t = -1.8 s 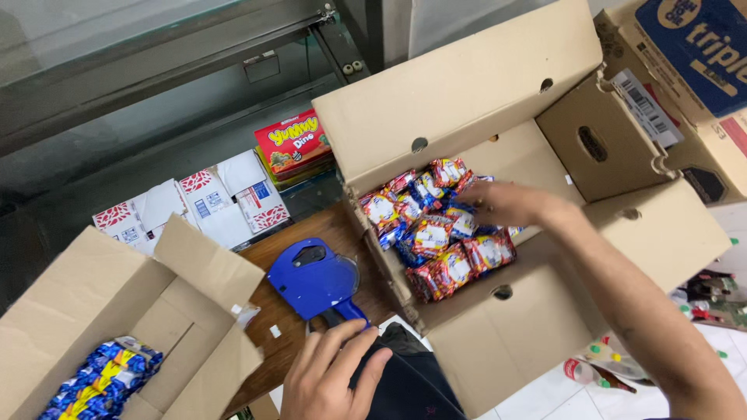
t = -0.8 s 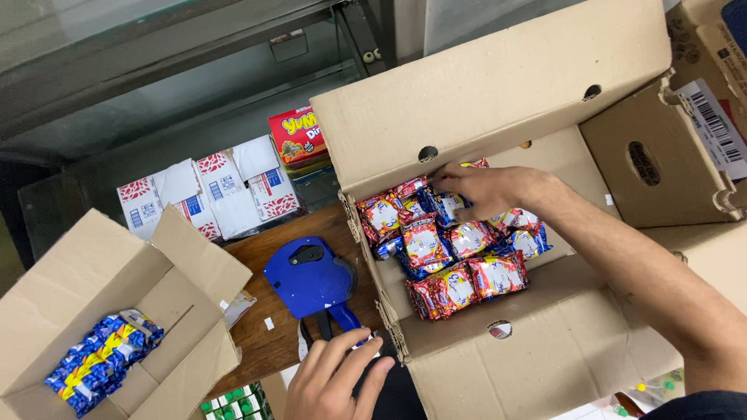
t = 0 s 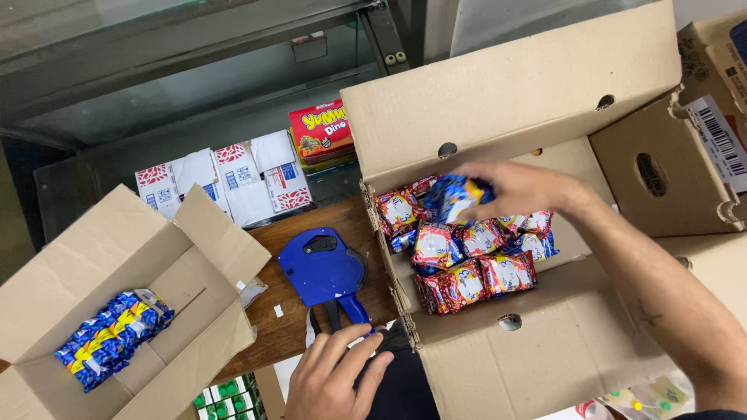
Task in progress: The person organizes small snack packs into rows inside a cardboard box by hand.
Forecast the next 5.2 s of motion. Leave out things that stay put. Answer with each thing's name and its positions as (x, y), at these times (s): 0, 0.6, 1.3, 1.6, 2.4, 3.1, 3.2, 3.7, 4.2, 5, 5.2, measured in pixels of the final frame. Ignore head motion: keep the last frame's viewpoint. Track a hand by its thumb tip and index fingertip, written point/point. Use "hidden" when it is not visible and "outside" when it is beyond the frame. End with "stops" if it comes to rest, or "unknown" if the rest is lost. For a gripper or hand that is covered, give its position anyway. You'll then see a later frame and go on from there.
bunch of blue snack packs: (456, 198) (255, 257) (173, 280) (180, 283) (177, 284) (188, 274) (189, 275) (187, 276) (201, 271) (170, 292) (170, 292)
left hand: (388, 353)/(380, 336) (299, 388)/(290, 374) (173, 397)/(159, 390) (204, 394)/(176, 381) (207, 393)/(187, 376) (208, 390)/(191, 374) (209, 390)/(193, 373) (208, 389)/(191, 373) (203, 392)/(185, 377) (344, 365)/(338, 351) (373, 351)/(368, 338)
right hand: (464, 223)/(445, 192) (255, 267)/(247, 250) (148, 288)/(186, 256) (177, 282)/(191, 271) (180, 287)/(192, 279) (186, 292)/(200, 263) (188, 284)/(199, 265) (189, 283)/(194, 272) (219, 268)/(234, 261) (474, 232)/(460, 204) (445, 264)/(454, 211)

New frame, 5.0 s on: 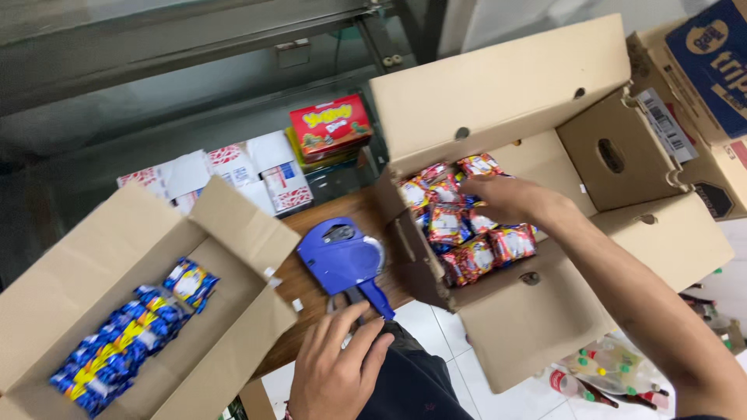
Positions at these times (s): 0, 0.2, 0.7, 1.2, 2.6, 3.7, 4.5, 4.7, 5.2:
bunch of blue snack packs: (177, 295) (177, 295) (177, 295) (177, 295) (177, 295) (177, 295) (177, 295) (177, 295) (162, 293)
bunch of blue snack packs: hidden hidden hidden hidden (479, 205) (480, 199) (475, 188) (436, 199) (214, 295)
left hand: (389, 336)/(380, 325) (414, 321)/(405, 310) (445, 298)/(435, 292) (430, 229)/(429, 222) (421, 213)/(428, 216) (457, 219)/(449, 195) (471, 200)/(447, 156) (443, 225)/(407, 164) (219, 302)/(217, 278)
right hand: (475, 214)/(458, 190) (448, 247)/(449, 200) (444, 258)/(430, 214) (434, 255)/(423, 225) (479, 202)/(462, 188) (494, 207)/(473, 193) (481, 172)/(458, 188) (441, 184)/(415, 203) (230, 294)/(227, 244)

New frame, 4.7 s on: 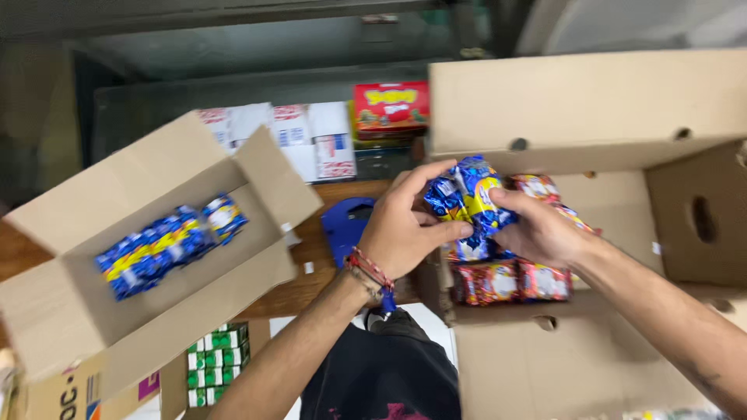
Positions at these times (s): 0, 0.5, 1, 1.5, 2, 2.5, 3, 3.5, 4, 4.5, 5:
small open cardboard box: (166, 254) (166, 254) (211, 235) (225, 231) (218, 244) (208, 244) (218, 251) (162, 273) (170, 258) stops
bunch of blue snack packs: (210, 225) (206, 214) (197, 222) (188, 231) (178, 240) stops
bunch of blue snack packs: (469, 198) (244, 221) (226, 206) (229, 186) (224, 211) (217, 215) (210, 226) stops
left hand: (471, 229)/(453, 156) (250, 237)/(254, 216) (262, 215)/(257, 210) (235, 224)/(228, 209) (234, 278)/(221, 235) (256, 323)/(241, 283) (225, 330)/(234, 302) (271, 324)/(249, 289) (409, 325)/(399, 318) (468, 304)/(456, 304) (478, 302)/(467, 299)
right hand: (485, 187)/(452, 199) (249, 228)/(262, 184) (226, 214)/(251, 174) (235, 201)/(251, 169) (232, 216)/(247, 190) (223, 223)/(242, 203) (249, 232)/(272, 207) (294, 234)/(287, 211) (527, 241)/(509, 241) (542, 238)/(513, 219) (544, 245)/(516, 231)

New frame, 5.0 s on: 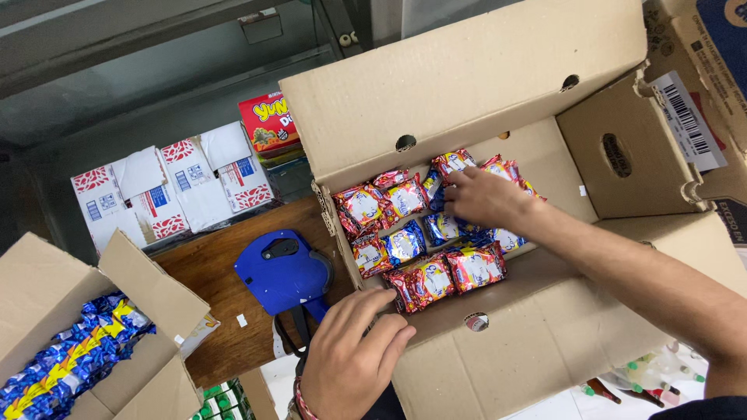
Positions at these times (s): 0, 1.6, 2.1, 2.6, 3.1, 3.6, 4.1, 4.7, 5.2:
small open cardboard box: (76, 370) (76, 370) (76, 370) (76, 370) (126, 344) (131, 339) (124, 353) (119, 357) (132, 344)
bunch of blue snack packs: (119, 322) (119, 322) (119, 322) (119, 322) (119, 322) (119, 322) (100, 313) (72, 319) (89, 321)
bunch of blue snack packs: (405, 244) (410, 245) (423, 223) (289, 264) (106, 320) (85, 303) (72, 301) (109, 276) (115, 269)
left hand: (410, 327)/(400, 325) (413, 330)/(400, 330) (390, 356)/(379, 356) (171, 367)/(162, 351) (175, 297)/(174, 288) (199, 287)/(197, 270) (174, 289)/(165, 271) (141, 304)/(126, 282) (185, 311)/(139, 270)
right hand: (482, 218)/(453, 211) (420, 252)/(388, 226) (440, 233)/(417, 200) unknown

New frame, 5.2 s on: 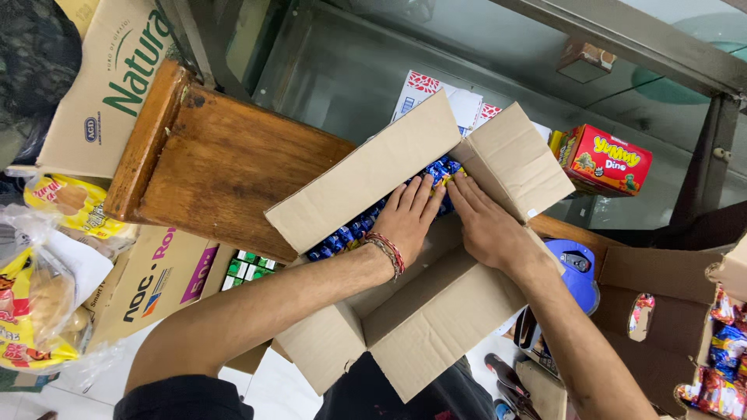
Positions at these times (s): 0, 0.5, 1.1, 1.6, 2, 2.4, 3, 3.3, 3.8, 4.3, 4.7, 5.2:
small open cardboard box: (412, 239) (403, 234) (399, 234) (398, 234) (409, 226) (396, 224) (409, 236) stops
bunch of blue snack packs: (446, 177) (458, 210) stops
bunch of red snack packs: (723, 399) (723, 399) (723, 399) (723, 399) (723, 399) (723, 399) (677, 384) (671, 388) (691, 382) (664, 389) (692, 388) (683, 333)
left hand: (422, 237)/(440, 187) (383, 231)/(402, 205) (441, 276)/(420, 239) (387, 323)/(363, 302) (373, 299)/(356, 289) (426, 326)/(427, 281) outside/(647, 405) outside/(663, 408) outside/(677, 411) outside/(659, 410) outside/(644, 415) outside/(631, 413)
right hand: (469, 226)/(448, 184) (457, 244)/(459, 215) (437, 263)/(444, 235) (464, 305)/(457, 272) (459, 295)/(461, 288) (576, 371)/(568, 326) (703, 412)/(679, 362) outside/(679, 374) (718, 406)/(684, 375) (691, 411)/(656, 358) (712, 403)/(683, 369) (701, 348)/(681, 320)

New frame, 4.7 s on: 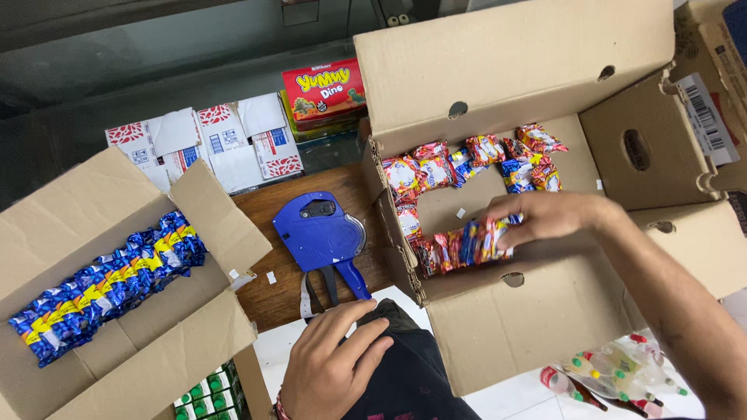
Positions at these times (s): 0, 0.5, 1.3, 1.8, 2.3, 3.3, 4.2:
bunch of red snack packs: (490, 239) (469, 194) (434, 217) (424, 222) (436, 180) (428, 214) (193, 272)
left hand: (387, 339)/(383, 323) (386, 344)/(383, 326) (381, 338)/(380, 322) (381, 337)/(380, 321) (387, 334)/(386, 319) (385, 338)/(386, 324) (266, 276)/(192, 216)
right hand: (498, 246)/(476, 228) (473, 202)/(467, 182) (442, 212)/(426, 198) (413, 223)/(414, 205) (454, 195)/(428, 169) (430, 234)/(437, 180) (227, 286)/(228, 225)

